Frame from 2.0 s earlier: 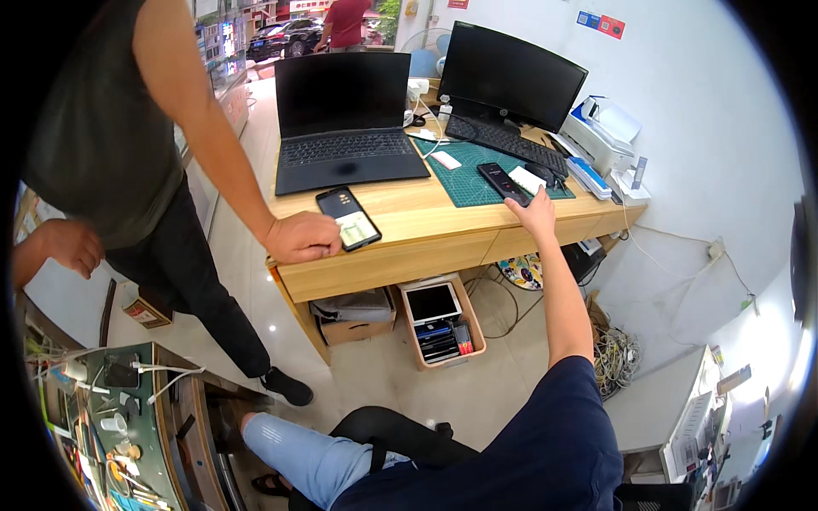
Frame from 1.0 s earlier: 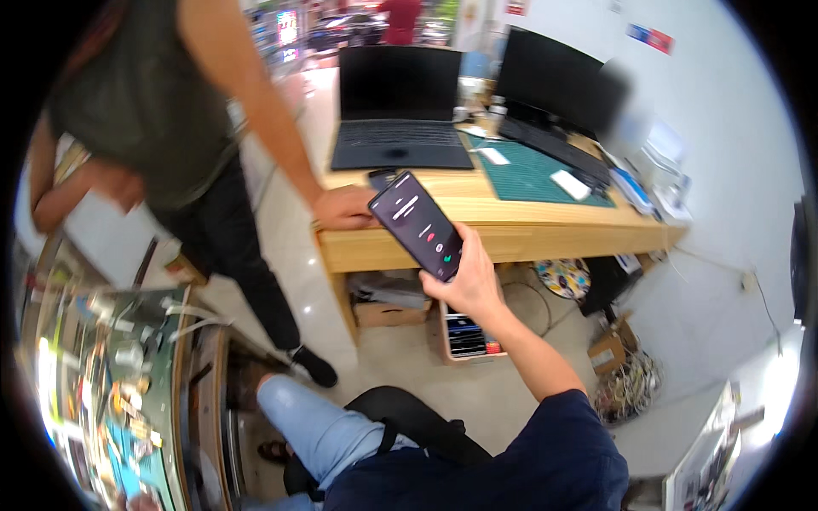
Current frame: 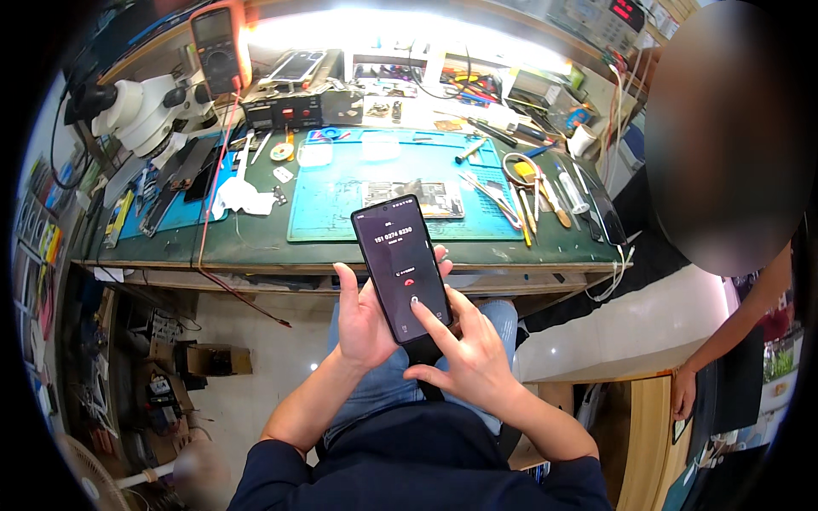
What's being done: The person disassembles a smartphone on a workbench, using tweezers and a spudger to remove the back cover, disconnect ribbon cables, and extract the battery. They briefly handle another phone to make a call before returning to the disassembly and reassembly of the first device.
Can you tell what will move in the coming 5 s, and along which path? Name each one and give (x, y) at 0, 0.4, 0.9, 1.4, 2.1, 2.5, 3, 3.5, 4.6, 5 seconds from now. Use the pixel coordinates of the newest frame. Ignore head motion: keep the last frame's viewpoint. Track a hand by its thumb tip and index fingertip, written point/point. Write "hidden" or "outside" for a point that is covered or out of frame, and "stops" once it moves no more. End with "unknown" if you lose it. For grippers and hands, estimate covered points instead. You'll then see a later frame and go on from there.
black smartphone with working screen: (401, 268) (359, 267) (318, 278) (196, 281) (226, 212) (235, 200) stops
metal tweezers with yellow band: (491, 199) (491, 199) (491, 199) (491, 199) (491, 199) (478, 197) (452, 206) (477, 171) (490, 216) (490, 216)
copper and silver precision screwdriver: (537, 199) (537, 199) (537, 199) (537, 199) (537, 199) (537, 199) (537, 199) hidden (554, 206) (393, 159)
left hand: (328, 260)/(419, 238) (285, 267)/(370, 235) (243, 285)/(326, 245) (137, 276)/(200, 251) (187, 179)/(221, 190) (202, 180)/(204, 183) (352, 202)/(372, 164) (345, 203)/(360, 168) (345, 195)/(354, 178) (367, 192)/(376, 182)
right hand: (406, 376)/(416, 307) (395, 372)/(405, 308) (352, 362)/(348, 288) (416, 295)/(443, 212) (497, 178)/(508, 149) (489, 206)/(482, 186) (459, 203)/(456, 194) (477, 178)/(478, 170) (550, 190)/(553, 184) (396, 161)/(381, 129)

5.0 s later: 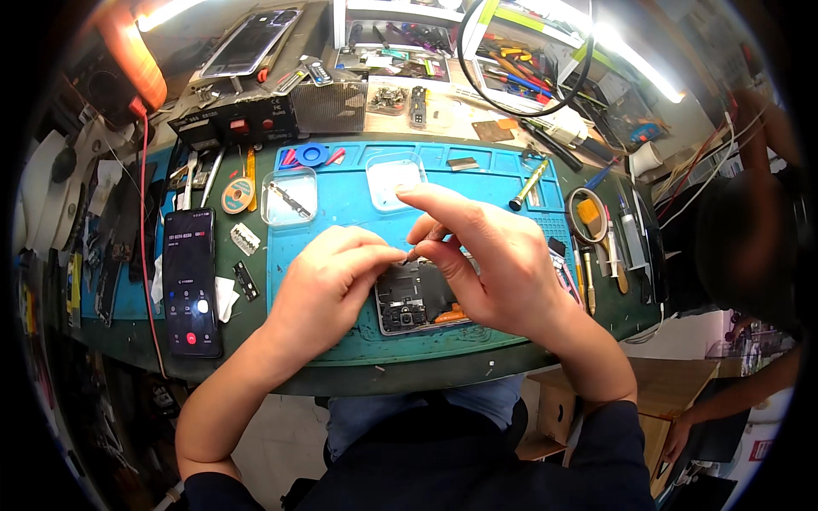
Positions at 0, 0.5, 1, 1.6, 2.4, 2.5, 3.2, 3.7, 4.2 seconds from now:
opened smartphone with exposed internals: (435, 296) (435, 296) (435, 296) (435, 296) (435, 296) (435, 296) (449, 289) (471, 226) (459, 241)
copper and silver precision screwdriver: (429, 243) (409, 245) (407, 245) (411, 233) (410, 233) (419, 228) (508, 249) (556, 232) (521, 288)
left hand: (380, 268)/(395, 253) (381, 272)/(395, 258) (400, 267)/(402, 198) (400, 258)/(406, 217) (405, 259)/(405, 217) (408, 263)/(401, 215) (388, 327)/(416, 228) (376, 292)/(371, 188) (374, 294)/(374, 201)
right hand: (433, 243)/(409, 193) (426, 246)/(391, 209) (404, 253)/(369, 191) (418, 238)/(376, 176) (407, 246)/(378, 172) (416, 240)/(385, 167) (471, 269)/(472, 236) (515, 242)/(508, 218) (519, 263)/(498, 236)

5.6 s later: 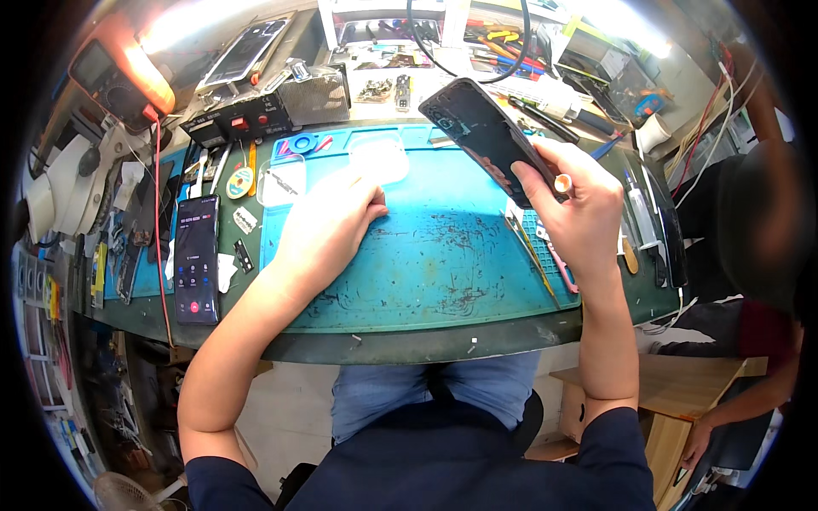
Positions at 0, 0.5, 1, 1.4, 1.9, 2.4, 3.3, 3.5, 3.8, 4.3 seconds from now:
opened smartphone with exposed internals: (488, 141) (508, 140) (507, 143) (508, 149) (442, 275) (437, 277) (413, 272) stops
metal tweezers with yellow band: (533, 255) (533, 255) (533, 255) (533, 255) (533, 255) (533, 255) (487, 276) (449, 272) (441, 274) (438, 260)
copper and silver precision screwdriver: (562, 185) (571, 183) (558, 180) (569, 173) (487, 228) (567, 212) (570, 224) stops
left hand: (379, 210)/(375, 199) (395, 234)/(395, 218) (373, 167)/(376, 152) (420, 220)/(418, 210) (370, 180)/(373, 155) (395, 313)/(407, 225) (423, 239)/(459, 223) (400, 209)/(433, 191) (398, 249)/(445, 213) (377, 260)/(388, 260)
right hand: (519, 168)/(529, 141) (531, 169)/(540, 142) (518, 170)/(527, 142) (526, 172)/(532, 148) (452, 269)/(438, 236) (552, 210)/(552, 184) (495, 281)/(497, 268) (465, 276)/(462, 261) (462, 270)/(457, 261) (446, 265)/(451, 255)

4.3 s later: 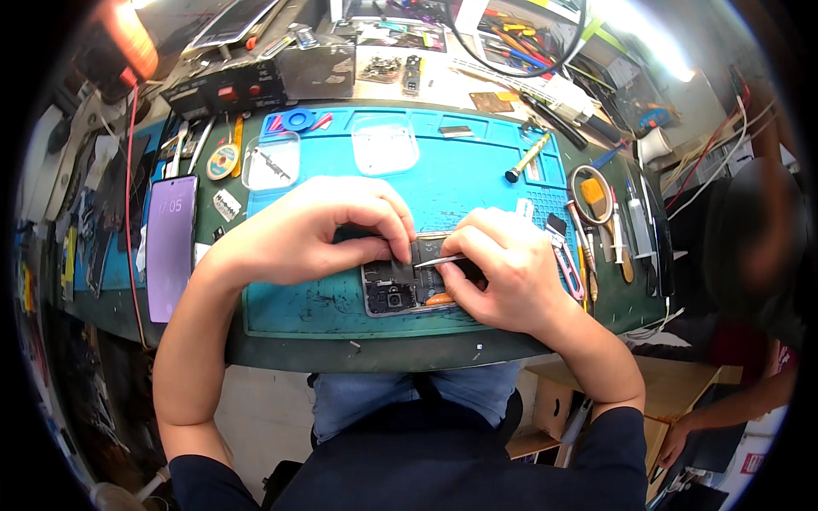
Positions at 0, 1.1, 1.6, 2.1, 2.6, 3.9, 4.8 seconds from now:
opened smartphone with exposed internals: (423, 276) (421, 273) (420, 271) (441, 269) (440, 271) (426, 270) (425, 276)
metal tweezers with yellow band: (445, 261) (440, 262) (438, 261) (516, 229) stops
copper and silver precision screwdriver: (579, 230) (579, 230) (579, 230) (579, 226) (579, 223) (416, 299) (434, 297)
left hand: (379, 258)/(393, 259) (379, 324)/(392, 244) (383, 322)/(396, 241) (383, 324)/(391, 241) (386, 319)/(393, 240) (385, 317)/(418, 247) (384, 316)/(413, 225)
right hand: (451, 265)/(458, 256) (437, 269)/(450, 261) (439, 269)/(453, 260) (551, 206)/(558, 194) (580, 237)/(592, 238) (431, 321)/(404, 286) (437, 309)/(426, 247)

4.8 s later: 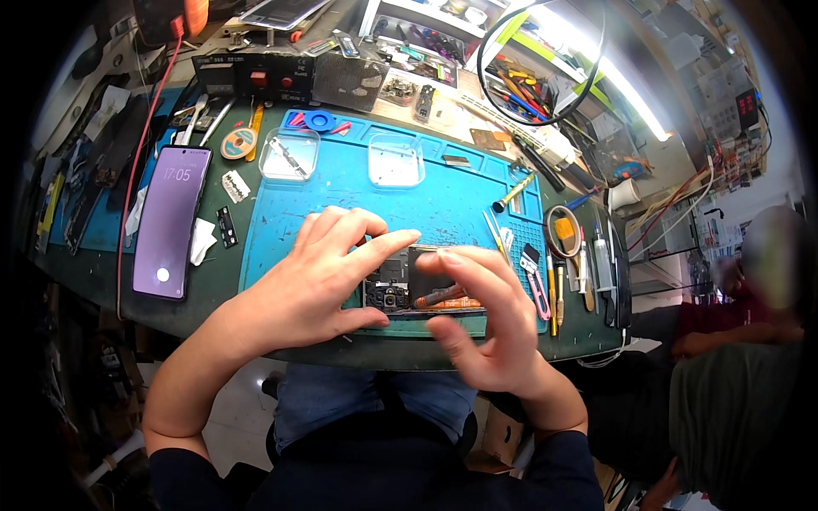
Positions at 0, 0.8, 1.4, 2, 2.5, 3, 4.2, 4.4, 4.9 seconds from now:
opened smartphone with exposed internals: (422, 281) (427, 280) (432, 281) (456, 212) (447, 221) (501, 207) (423, 279) stops
copper and silver precision screwdriver: (438, 295) (461, 299) (538, 255) (517, 230) (506, 264) (564, 246) (514, 265) (477, 254) (524, 211)
left hand: (372, 317)/(414, 235) (372, 320)/(413, 238) (371, 319)/(410, 236) (370, 246)/(441, 191) (337, 227)/(357, 178) (419, 235)/(415, 226) (343, 305)/(378, 229) (352, 311)/(382, 231) (348, 316)/(376, 235)
right hand: (432, 310)/(440, 250) (445, 308)/(462, 254) (519, 266)/(521, 247) (490, 232)/(489, 210) (498, 241)/(491, 227) (532, 235)/(537, 213) (511, 226)/(494, 220) (451, 257)/(471, 191) (511, 226)/(530, 183)

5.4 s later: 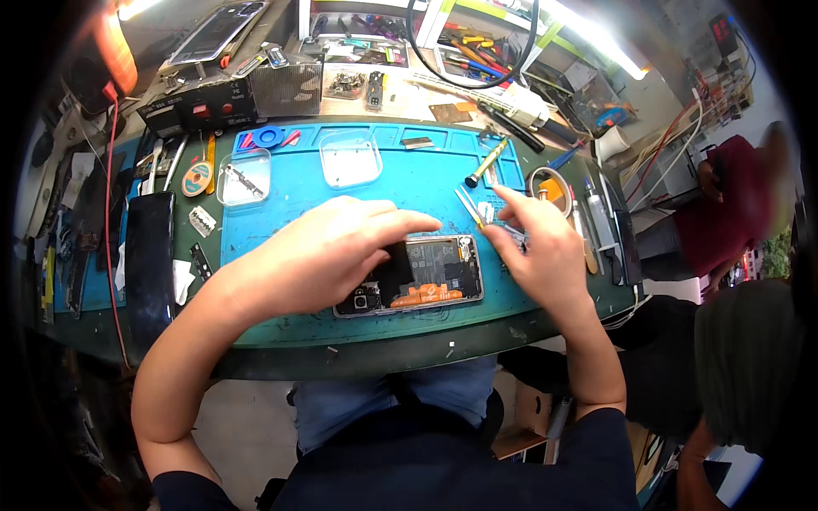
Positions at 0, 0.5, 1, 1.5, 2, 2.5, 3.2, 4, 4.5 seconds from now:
opened smartphone with exposed internals: (412, 276) (412, 276) (385, 278) (400, 276) (414, 275) (414, 274) (418, 274) (417, 273) (395, 293)
metal tweezers with yellow band: (476, 213) (414, 269) (401, 263) (439, 226) (480, 225) (474, 226) (474, 224) (493, 258) (493, 258)
copper and silver precision screwdriver: (514, 231) (539, 218) (539, 218) (539, 218) hidden hidden hidden (547, 204) (355, 267)
left hand: (373, 261)/(421, 240) (346, 261)/(371, 259) (347, 329)/(362, 219) (357, 318)/(367, 218) (365, 317)/(374, 220) (370, 311)/(379, 216) (375, 314)/(377, 216) (373, 313)/(379, 211) (378, 313)/(368, 213)
right hand: (494, 228)/(499, 196) (428, 273)/(428, 265) (415, 267)/(413, 259) (451, 234)/(450, 226) (484, 240)/(488, 229) (482, 239)/(488, 227) (479, 237)/(484, 226) (546, 196)/(572, 142) (382, 286)/(361, 238)

